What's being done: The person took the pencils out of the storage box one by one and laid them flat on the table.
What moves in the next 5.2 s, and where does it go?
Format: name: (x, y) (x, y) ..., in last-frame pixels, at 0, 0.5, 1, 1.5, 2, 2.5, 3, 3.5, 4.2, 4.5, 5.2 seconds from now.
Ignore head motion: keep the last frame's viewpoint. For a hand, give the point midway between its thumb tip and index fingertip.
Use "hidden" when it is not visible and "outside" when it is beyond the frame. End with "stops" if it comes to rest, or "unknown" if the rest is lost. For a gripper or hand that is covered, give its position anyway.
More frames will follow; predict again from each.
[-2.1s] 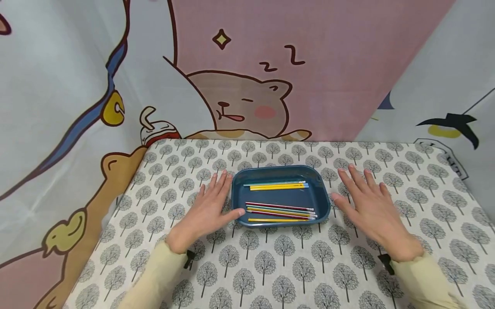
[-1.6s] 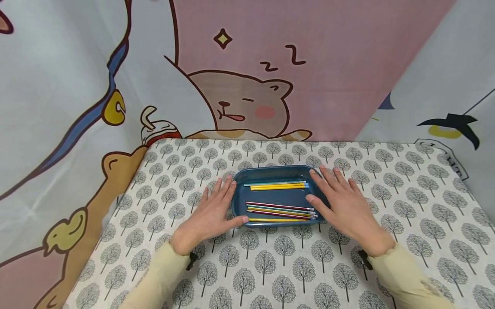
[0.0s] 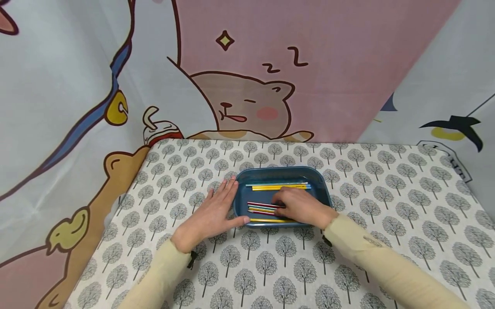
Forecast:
red pencil: (278, 206) (280, 209) (280, 208) (286, 197) (304, 189) (332, 186) (357, 184) (364, 187) (365, 192) stops
right hand: (279, 209) (280, 212) (282, 210) (286, 197) (304, 191) (335, 187) (361, 186) (366, 188) (363, 194) stops

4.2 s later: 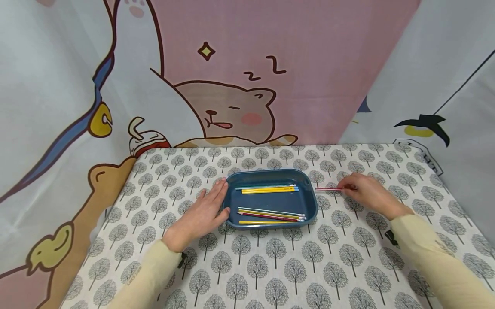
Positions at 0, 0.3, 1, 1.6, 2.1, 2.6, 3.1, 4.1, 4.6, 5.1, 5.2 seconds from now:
light blue pencil: (266, 186) (266, 186) (266, 186) (266, 186) (266, 186) (266, 186) (266, 186) (267, 195) (268, 195) stops
right hand: (346, 191) (345, 193) (344, 194) (343, 184) (311, 181) (276, 186) (268, 193) (267, 197) (270, 199) stops

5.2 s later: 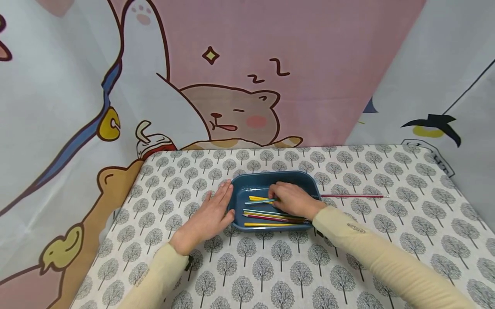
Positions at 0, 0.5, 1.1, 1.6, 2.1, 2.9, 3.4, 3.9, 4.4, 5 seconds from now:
light blue pencil: (275, 200) (276, 200) (277, 196) (279, 194) (291, 192) (316, 190) (333, 192) (347, 194) (359, 196) (360, 198)
right hand: (277, 203) (278, 202) (279, 199) (282, 196) (295, 196) (322, 192) (338, 194) (353, 197) (365, 199) (364, 200)

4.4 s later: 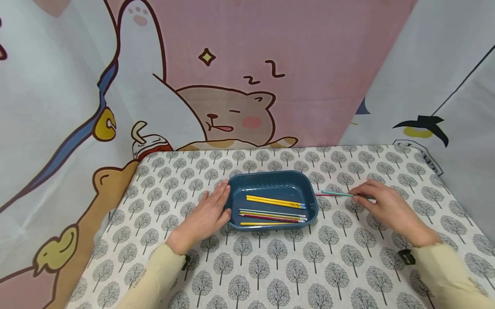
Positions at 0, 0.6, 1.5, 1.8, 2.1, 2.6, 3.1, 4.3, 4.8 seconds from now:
right hand: (358, 197) (358, 199) (351, 201) (351, 201) (351, 202) (351, 203) (351, 203) (350, 195) (330, 186)

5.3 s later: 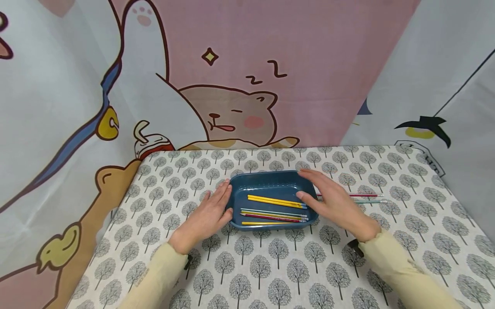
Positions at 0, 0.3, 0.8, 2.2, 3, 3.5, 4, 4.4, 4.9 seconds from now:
yellow pencil: (278, 200) (278, 200) (278, 200) (276, 200) (277, 200) (277, 200) (277, 199) (279, 196) (285, 193)
right hand: (304, 184) (291, 185) (277, 190) (275, 202) (278, 203) (278, 203) (278, 201) (279, 199) (288, 197)

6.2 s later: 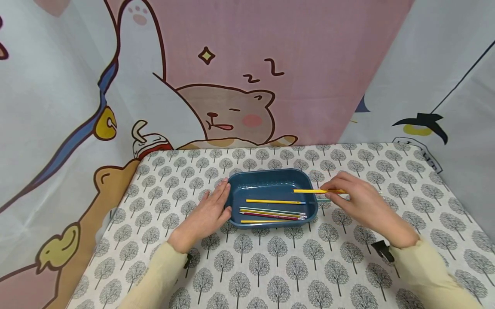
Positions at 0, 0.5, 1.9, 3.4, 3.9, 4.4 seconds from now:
yellow pencil: (323, 191) (339, 195) (352, 207) (337, 209) stops
right hand: (329, 195) (346, 198) (354, 209) (350, 207) (319, 189) (285, 188)

